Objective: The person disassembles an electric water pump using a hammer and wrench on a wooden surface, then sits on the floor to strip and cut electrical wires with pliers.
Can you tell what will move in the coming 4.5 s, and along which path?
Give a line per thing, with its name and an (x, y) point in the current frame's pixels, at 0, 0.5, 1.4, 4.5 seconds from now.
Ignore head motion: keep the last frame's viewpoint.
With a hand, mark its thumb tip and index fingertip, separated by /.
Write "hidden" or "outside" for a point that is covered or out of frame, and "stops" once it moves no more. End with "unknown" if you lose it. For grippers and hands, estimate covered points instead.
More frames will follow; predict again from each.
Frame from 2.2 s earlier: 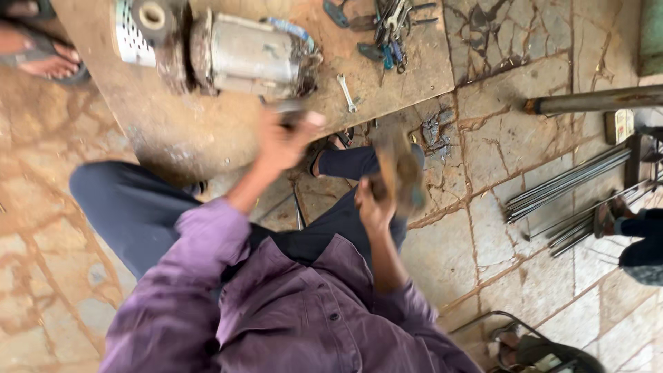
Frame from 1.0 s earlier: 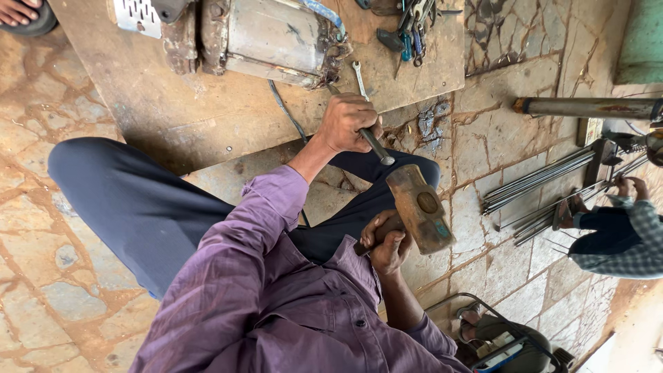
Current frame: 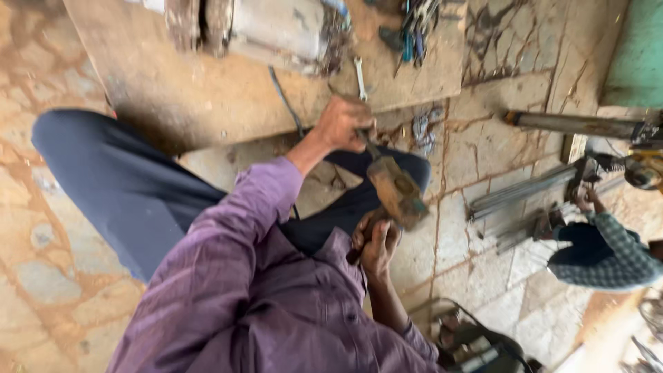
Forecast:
wooden-handled sledge hammer: (394, 197) (400, 225) (449, 308) (379, 70)
flat steel chisel: (359, 127) (350, 131) (353, 125) (183, 106)
small silver wrench: (360, 78) (360, 78) (360, 78) (315, 79)
left hand: (366, 144)/(363, 133) (365, 138)/(351, 133) (364, 125)/(350, 124) unknown
right hand: (386, 227)/(367, 231) (387, 246)/(367, 231) (406, 271)/(388, 242) (298, 86)/(303, 100)

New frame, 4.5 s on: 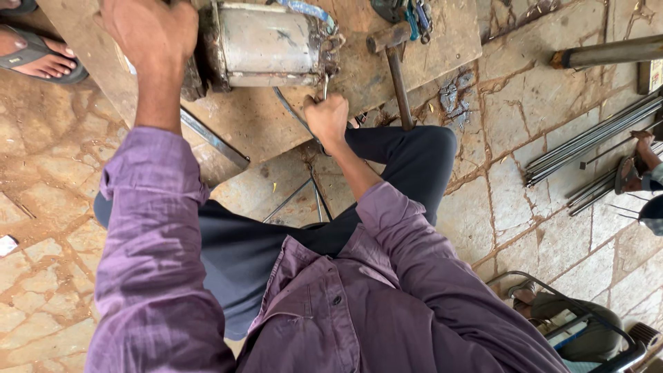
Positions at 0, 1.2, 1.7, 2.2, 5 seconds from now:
right hand: (311, 98)/(318, 110) (328, 92)/(333, 96) (319, 91)/(323, 103) (313, 98)/(319, 106) (286, 89)/(287, 74)

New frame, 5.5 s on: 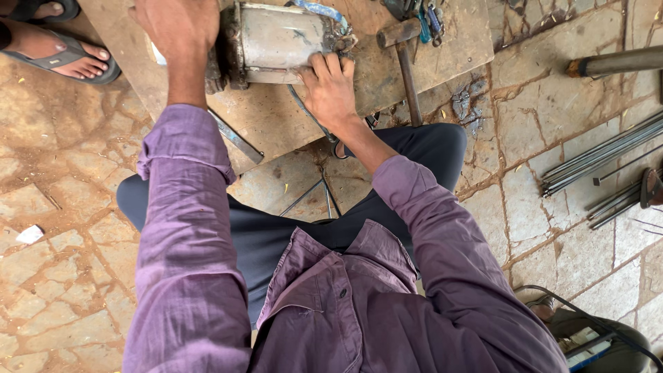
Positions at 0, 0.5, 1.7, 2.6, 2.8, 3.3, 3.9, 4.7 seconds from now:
flat steel chisel: (234, 137) (234, 137) (267, 171) (296, 137) (299, 129) (293, 157) (275, 116) (293, 135)
long thin rusty bolt: hidden hidden (296, 82) (294, 82) (297, 82) (311, 78) (311, 78) (330, 83)
right hand: (303, 77)/(302, 71) (308, 76)/(301, 64) (312, 79)/(307, 81) (312, 82)/(310, 82) (313, 81)/(312, 81) (334, 113)/(329, 113) (362, 108)/(359, 111) (357, 80)/(353, 83)

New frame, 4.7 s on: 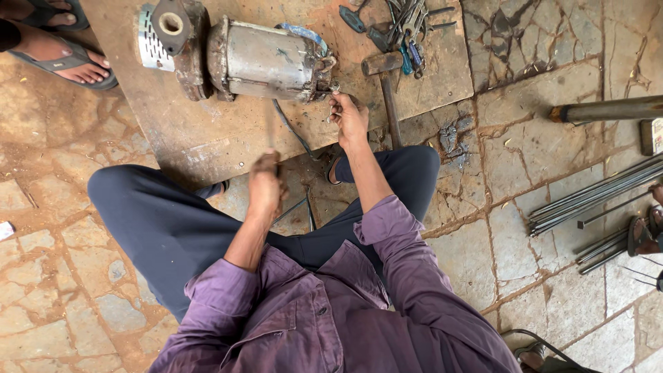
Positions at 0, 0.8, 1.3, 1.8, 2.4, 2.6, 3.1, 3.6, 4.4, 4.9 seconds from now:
flat steel chisel: (271, 135) (290, 126) (242, 129) (281, 154) (269, 147) (255, 143) (236, 137) (183, 121) (210, 141) (210, 141)
small silver wrench: (334, 102) (334, 102) (334, 102) (334, 102) (334, 102) (334, 102) (334, 102) (330, 94) (340, 98) (353, 53)
long thin rusty bolt: (309, 91) (315, 88) (315, 86) (350, 86) (423, 90) (432, 87) (416, 82) (403, 78) stops
left hand: (269, 148)/(282, 157) (280, 154)/(287, 151) (262, 147)/(274, 156) (284, 147)/(290, 160) (268, 160)/(276, 172) (259, 159)/(266, 169) (250, 150)/(245, 159) (209, 153)/(191, 145) unknown
right hand: (336, 93)/(333, 96) (338, 92)/(335, 94) (343, 92)/(338, 94) (370, 90)/(366, 93) (437, 94)/(428, 97) (439, 94)/(432, 96) (420, 82)/(427, 80) (323, 102)/(331, 108) (346, 102)/(338, 115) (285, 22)/(297, 11)

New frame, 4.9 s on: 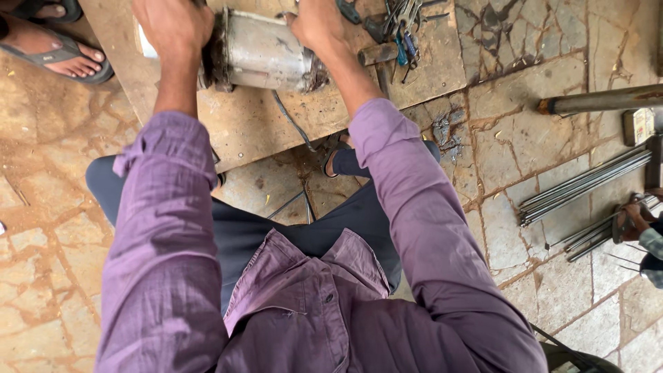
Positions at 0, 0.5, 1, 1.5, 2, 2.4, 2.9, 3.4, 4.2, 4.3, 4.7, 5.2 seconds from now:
small silver wrench: (358, 51) (370, 5) (393, 7) (368, 21) (391, 53) (375, 44) (358, 34) stops
electric water pump: (240, 50) (249, 64) (225, 67) (224, 67) (232, 51) (246, 41) (254, 45) (248, 52) stops
power cable with green tape: (293, 122) (293, 122) (293, 122) (293, 122) (293, 122) (293, 122) (347, 132) (355, 143) (318, 169) (313, 172) (296, 209) (347, 221)
left hand: (194, 7)/outside (204, 42)/(190, 29) (151, 59)/(144, 45) (146, 59)/(135, 54) (163, 13)/(153, 3) (179, 11)/(170, 0) (174, 17)/(165, 3) (237, 60)/(209, 48) (264, 132)/(280, 144) (245, 128)/(265, 143) (231, 155)/(245, 179) (296, 160)/(299, 177)
right hand: (289, 19)/(301, 7) (349, 37)/(356, 35) (355, 22)/(355, 34) (358, 22)/(360, 27) (382, 56)/(378, 59) (399, 76)/(399, 81) (340, 152)/(346, 153) (339, 135)/(343, 143) (365, 133)/(361, 143) (362, 133)/(353, 145) (386, 135)/(379, 137) (451, 166)/(448, 169)

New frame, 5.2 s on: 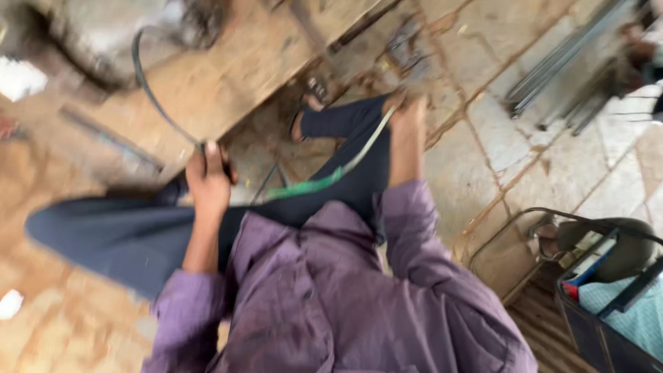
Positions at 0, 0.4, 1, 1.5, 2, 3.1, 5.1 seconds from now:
electric water pump: (93, 36) (93, 36) (111, 32) (108, 25) (100, 57) stops
power cable with green tape: (280, 193) (277, 218) (289, 207) (415, 165) (180, 266) (281, 190) (216, 114)
left hand: (211, 146)/(226, 163) (104, 113)/(105, 104) (41, 31)/(21, 7) (38, 11)/outside outside (248, 179)/(240, 185) (262, 133)/(262, 139)
right hand: (405, 98)/(402, 102) (379, 117)/(381, 117) (418, 113)/(414, 114) (638, 78)/(635, 67) (247, 78)/(247, 85) (322, 99)/(306, 72) outside

